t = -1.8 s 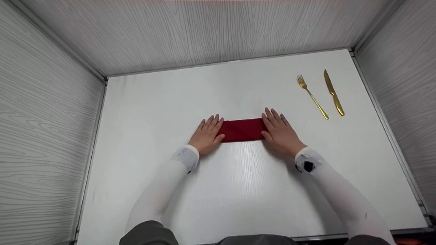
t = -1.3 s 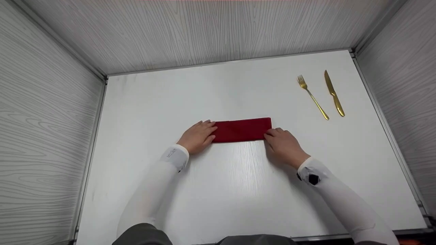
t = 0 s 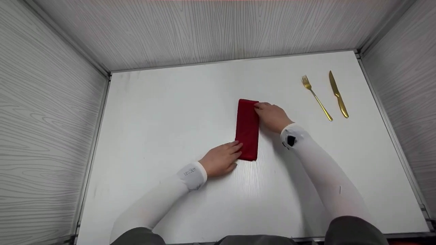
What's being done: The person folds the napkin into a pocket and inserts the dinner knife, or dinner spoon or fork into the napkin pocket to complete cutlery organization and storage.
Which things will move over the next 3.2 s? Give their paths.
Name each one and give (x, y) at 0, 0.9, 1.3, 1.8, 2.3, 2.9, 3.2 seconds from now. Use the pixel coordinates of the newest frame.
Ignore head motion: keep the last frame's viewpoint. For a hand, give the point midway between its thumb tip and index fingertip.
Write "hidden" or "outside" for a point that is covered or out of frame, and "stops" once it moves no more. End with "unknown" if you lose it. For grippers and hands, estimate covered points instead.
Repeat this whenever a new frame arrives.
gold fork: (316, 97) (316, 97) (316, 97) (316, 97) (317, 97) (303, 101) hidden
left hand: (235, 155) (239, 152) (239, 151) (256, 145) (280, 139) (279, 142) unknown
right hand: (255, 109) (250, 107) (257, 106) (300, 102) (313, 101) (297, 106) unknown

